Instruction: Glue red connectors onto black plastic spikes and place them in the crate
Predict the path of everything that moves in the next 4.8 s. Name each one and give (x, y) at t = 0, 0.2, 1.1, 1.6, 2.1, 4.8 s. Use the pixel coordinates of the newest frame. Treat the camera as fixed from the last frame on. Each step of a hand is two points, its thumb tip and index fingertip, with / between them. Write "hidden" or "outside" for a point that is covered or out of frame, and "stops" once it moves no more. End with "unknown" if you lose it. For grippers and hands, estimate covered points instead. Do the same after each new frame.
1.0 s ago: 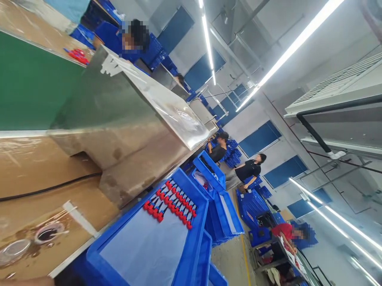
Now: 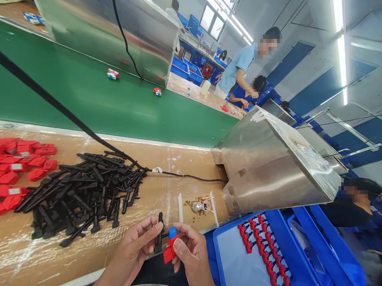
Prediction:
black plastic spike: (160, 231) (160, 231) (154, 236) (150, 243) (143, 239) (134, 254)
red connector with blue tip: (171, 245) (170, 245) (160, 253) (157, 257) (158, 251) (156, 266)
left hand: (165, 222)/(159, 230) (165, 222)/(159, 233) (156, 230)/(156, 237) (147, 236)/(151, 241) (142, 237)/(146, 242) (141, 250)/(146, 246)
right hand: (175, 241)/(166, 229) (173, 242)/(163, 232) (160, 261)/(162, 232) (158, 269)/(160, 236) (163, 277)/(153, 234) (168, 244)/outside

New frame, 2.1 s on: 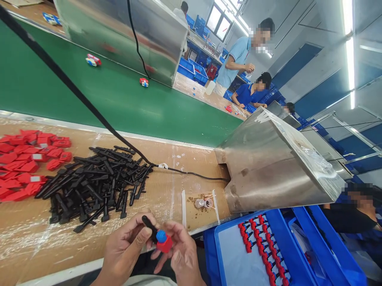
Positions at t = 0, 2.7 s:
black plastic spike: (150, 229) (143, 242)
red connector with blue tip: (164, 241) (162, 254)
left hand: (151, 226)/(153, 232) (150, 237)/(153, 236)
right hand: (169, 264)/(159, 226) (174, 235)/(146, 272)

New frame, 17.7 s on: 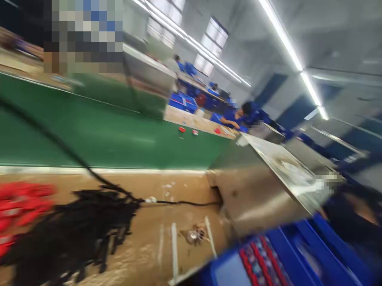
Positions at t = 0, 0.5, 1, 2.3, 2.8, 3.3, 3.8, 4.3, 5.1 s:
black plastic spike: hidden hidden hidden (141, 241) (154, 247) (165, 252) (176, 257) (179, 254) (182, 257)
thin wooden glue stick: hidden (209, 247) (207, 239) (210, 239) (208, 241) (210, 243) (209, 244) (216, 243) (194, 269)

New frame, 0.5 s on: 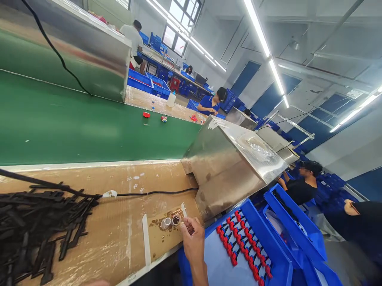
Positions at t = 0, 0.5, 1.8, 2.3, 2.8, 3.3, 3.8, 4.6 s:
black plastic spike: hidden hidden (91, 234) (111, 236) (127, 237) (142, 238) (146, 235) (148, 237)
thin wooden glue stick: (182, 222) (179, 216) (183, 215) (180, 217) (182, 218) (183, 220) (188, 217) (164, 243)
right hand: (181, 223)/(180, 220) (179, 215)/(178, 219) (184, 213)/(181, 217) (183, 215)/(179, 218) (189, 216)/(185, 217) (190, 214)/(187, 220) (194, 216)/(192, 220) (173, 241)/(170, 244)

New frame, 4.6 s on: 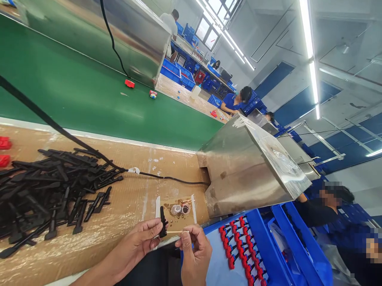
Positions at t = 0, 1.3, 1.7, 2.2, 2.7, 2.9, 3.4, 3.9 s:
black plastic spike: (163, 222) (159, 223) (156, 223) (154, 233) (154, 231) (154, 232) (151, 234) (151, 235)
thin wooden glue stick: (175, 232) (169, 241) (164, 242) (166, 241) (163, 250) (161, 250) (159, 252) (168, 252)
left hand: (167, 224)/(170, 228) (163, 226)/(158, 237) (162, 226)/(153, 244) (158, 235)/(161, 244) (159, 233)/(155, 246) (158, 236)/(150, 254) (154, 238)/(152, 251) (155, 240)/(158, 244)
right hand: (184, 233)/(180, 234) (179, 250)/(171, 253) (170, 254)/(163, 259) (179, 239)/(173, 249) (171, 257)/(164, 267) (167, 256)/(160, 266) (171, 259)/(164, 265) (182, 259)/(175, 262)

